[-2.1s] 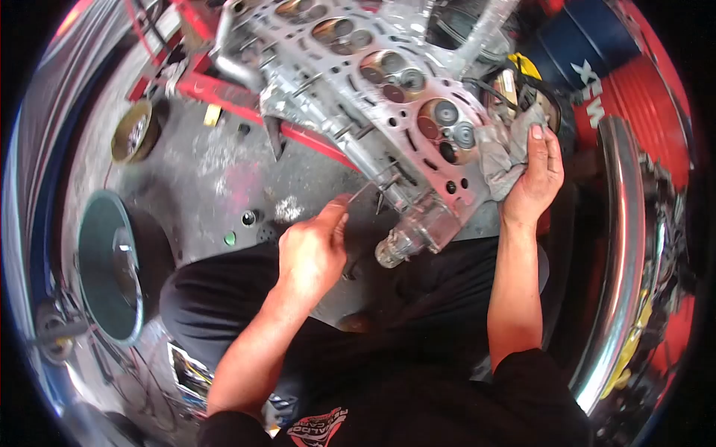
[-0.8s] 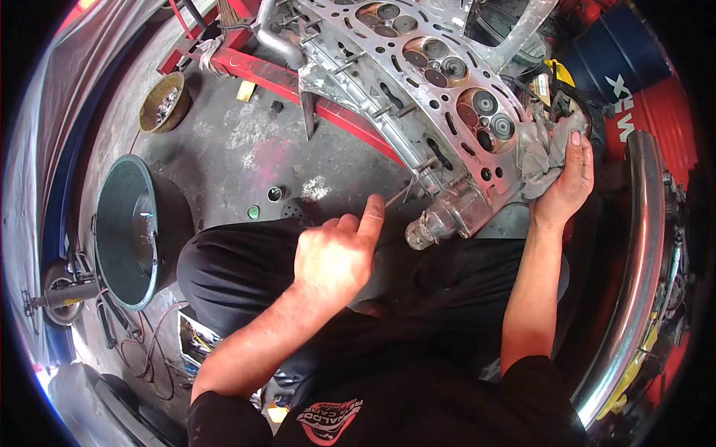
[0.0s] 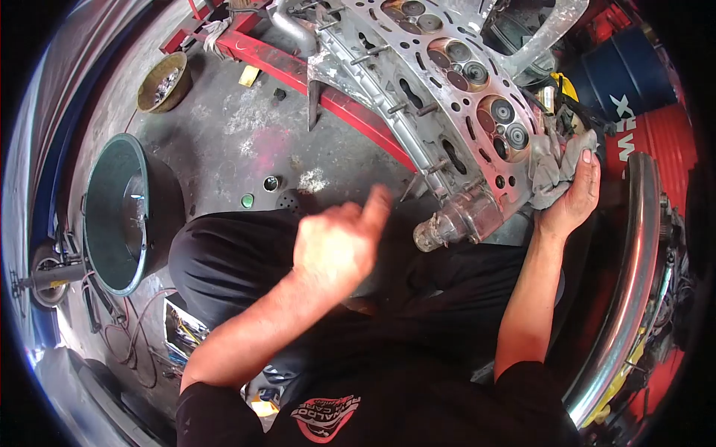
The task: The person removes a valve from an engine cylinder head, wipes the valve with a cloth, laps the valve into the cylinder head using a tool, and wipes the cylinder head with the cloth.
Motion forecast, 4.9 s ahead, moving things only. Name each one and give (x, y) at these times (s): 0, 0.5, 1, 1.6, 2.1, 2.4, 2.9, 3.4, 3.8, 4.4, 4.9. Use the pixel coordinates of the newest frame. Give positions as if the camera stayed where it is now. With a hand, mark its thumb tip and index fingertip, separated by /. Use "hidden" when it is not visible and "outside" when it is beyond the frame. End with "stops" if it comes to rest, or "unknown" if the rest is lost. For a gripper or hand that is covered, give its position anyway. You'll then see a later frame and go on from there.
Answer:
grey cloth rag: (556, 165) (550, 162) (555, 162) (557, 160) (536, 185) (545, 187) (551, 185) (552, 186) (551, 185) (551, 191) (562, 190)
thin metal blade tool: (401, 194) (421, 177) (417, 191) (405, 182) (399, 200) (403, 169) (415, 185) (403, 187) (411, 176) (432, 178) (436, 174)
left hand: (362, 233)/(382, 192) (375, 242)/(406, 190) (364, 239)/(394, 185) (359, 239)/(387, 188) (359, 243)/(375, 199) (367, 239)/(388, 186) (375, 238)/(398, 193) (371, 228)/(392, 199) (365, 228)/(390, 197) (379, 224)/(416, 187) (417, 199)/(427, 175)
right hand: (588, 155)/(577, 140) (558, 155)/(563, 140) (548, 158)/(561, 140) (545, 156)/(560, 139) (530, 182)/(538, 160) (538, 185)/(550, 167) (543, 188)/(558, 166) (545, 185)/(561, 167) (543, 186)/(561, 164) (561, 186)/(568, 167) (562, 187)/(573, 174)

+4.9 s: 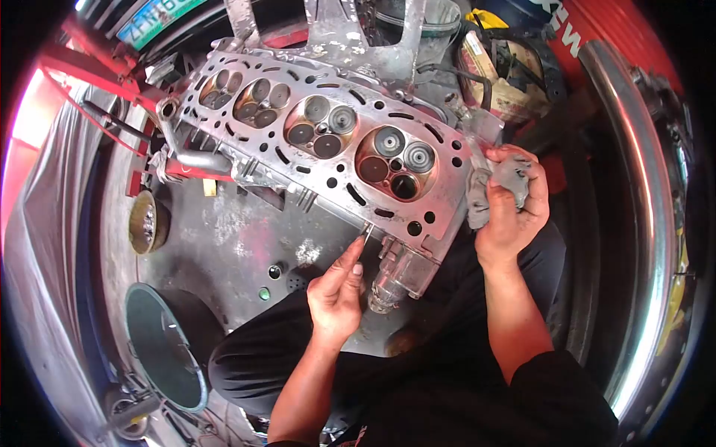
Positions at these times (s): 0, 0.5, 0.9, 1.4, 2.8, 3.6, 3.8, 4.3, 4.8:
right hand: (497, 179)/(503, 156) (489, 185)/(501, 158) (483, 189)/(504, 160) stops

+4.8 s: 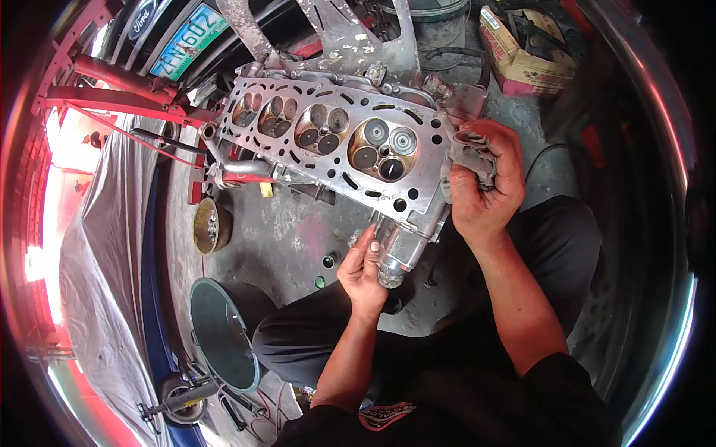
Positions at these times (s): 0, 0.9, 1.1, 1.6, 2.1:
grey cloth rag: (469, 160) (468, 159) (468, 159) (469, 158) (496, 164)
thin metal blade tool: (375, 226) (378, 227) (378, 226) (368, 221) (256, 246)
left hand: (372, 244)/(370, 229) (376, 244)/(373, 226) (371, 245)/(369, 227) (368, 243)/(365, 228) (268, 294)/(259, 272)
right hand: (460, 161)/(470, 130) (462, 161)/(472, 129) (462, 162)/(472, 130) (461, 162)/(471, 130) (507, 127)/(496, 104)

